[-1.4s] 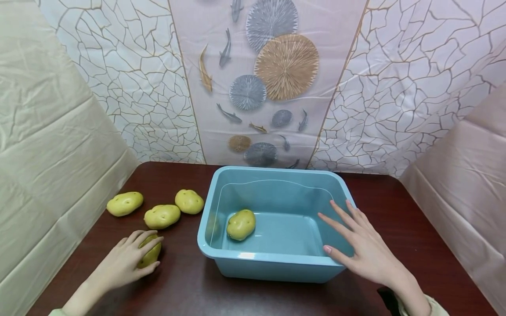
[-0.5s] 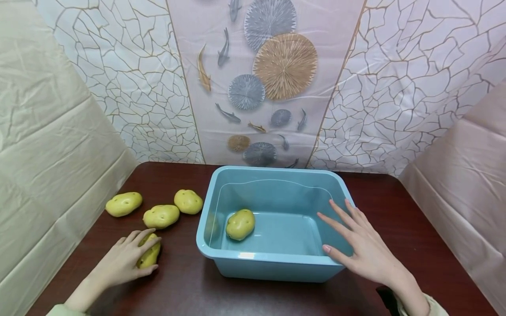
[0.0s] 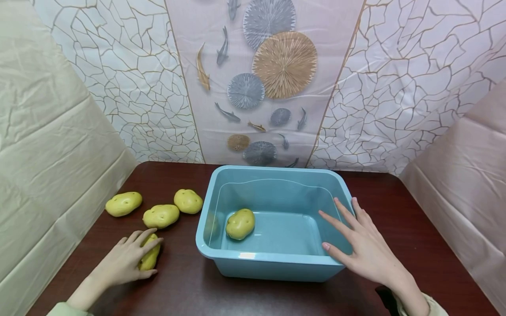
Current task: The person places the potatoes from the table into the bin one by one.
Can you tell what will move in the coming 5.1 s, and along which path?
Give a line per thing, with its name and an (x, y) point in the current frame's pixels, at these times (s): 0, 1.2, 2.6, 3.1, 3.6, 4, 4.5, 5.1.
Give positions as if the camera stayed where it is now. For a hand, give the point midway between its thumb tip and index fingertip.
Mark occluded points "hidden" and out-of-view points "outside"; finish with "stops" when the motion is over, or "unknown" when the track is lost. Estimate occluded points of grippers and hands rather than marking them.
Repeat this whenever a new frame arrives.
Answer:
yellow potato: (149, 252) (147, 252) (147, 252) (150, 249) (154, 244) (157, 239) (159, 234) (160, 227)
left hand: (167, 253) (165, 254) (165, 252) (167, 248) (169, 245) (172, 242) (175, 237) (176, 230)
right hand: (325, 226) (330, 228) (328, 243) stops

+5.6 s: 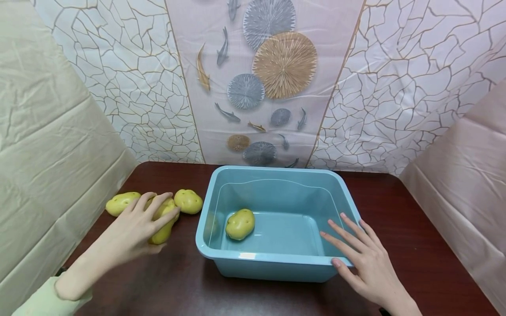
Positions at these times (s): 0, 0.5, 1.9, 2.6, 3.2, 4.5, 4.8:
yellow potato: (162, 222) (164, 215) (199, 203) (213, 202) (229, 197) (255, 193) (259, 196)
left hand: (178, 225) (182, 218) (216, 212) (229, 212) (242, 208) (267, 203) (270, 206)

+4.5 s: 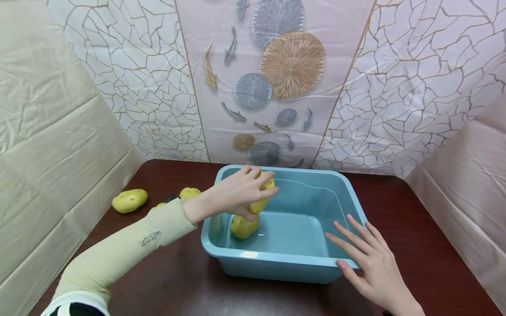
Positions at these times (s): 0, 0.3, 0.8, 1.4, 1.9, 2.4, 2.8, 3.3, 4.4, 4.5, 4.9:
yellow potato: (261, 193) (265, 196) (269, 202) (270, 207) (290, 251) stops
left hand: (273, 203) (276, 206) (280, 213) (281, 218) (279, 217) (273, 216) (269, 213) (258, 210) (232, 210) (230, 209) (222, 209)

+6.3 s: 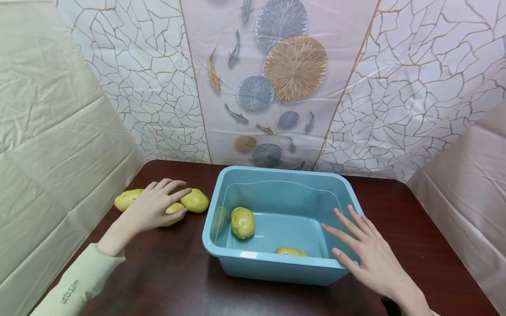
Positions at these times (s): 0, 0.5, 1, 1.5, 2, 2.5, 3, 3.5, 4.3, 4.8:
left hand: (195, 199) (190, 196) (188, 197) (186, 201) (185, 204) (186, 208) (186, 210) stops

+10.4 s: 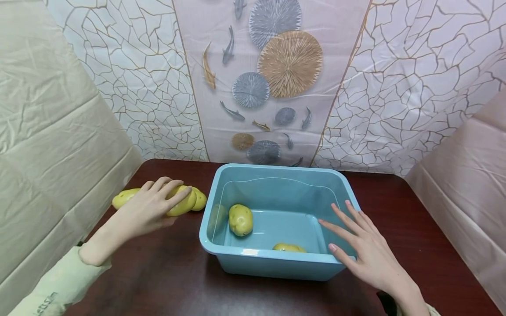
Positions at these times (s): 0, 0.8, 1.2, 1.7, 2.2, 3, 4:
yellow potato: (178, 201) (184, 197) (188, 196) (194, 195) (204, 196) (222, 199) (244, 199)
left hand: (189, 203) (195, 199) (198, 198) (204, 198) (215, 198) (232, 205) (252, 204)

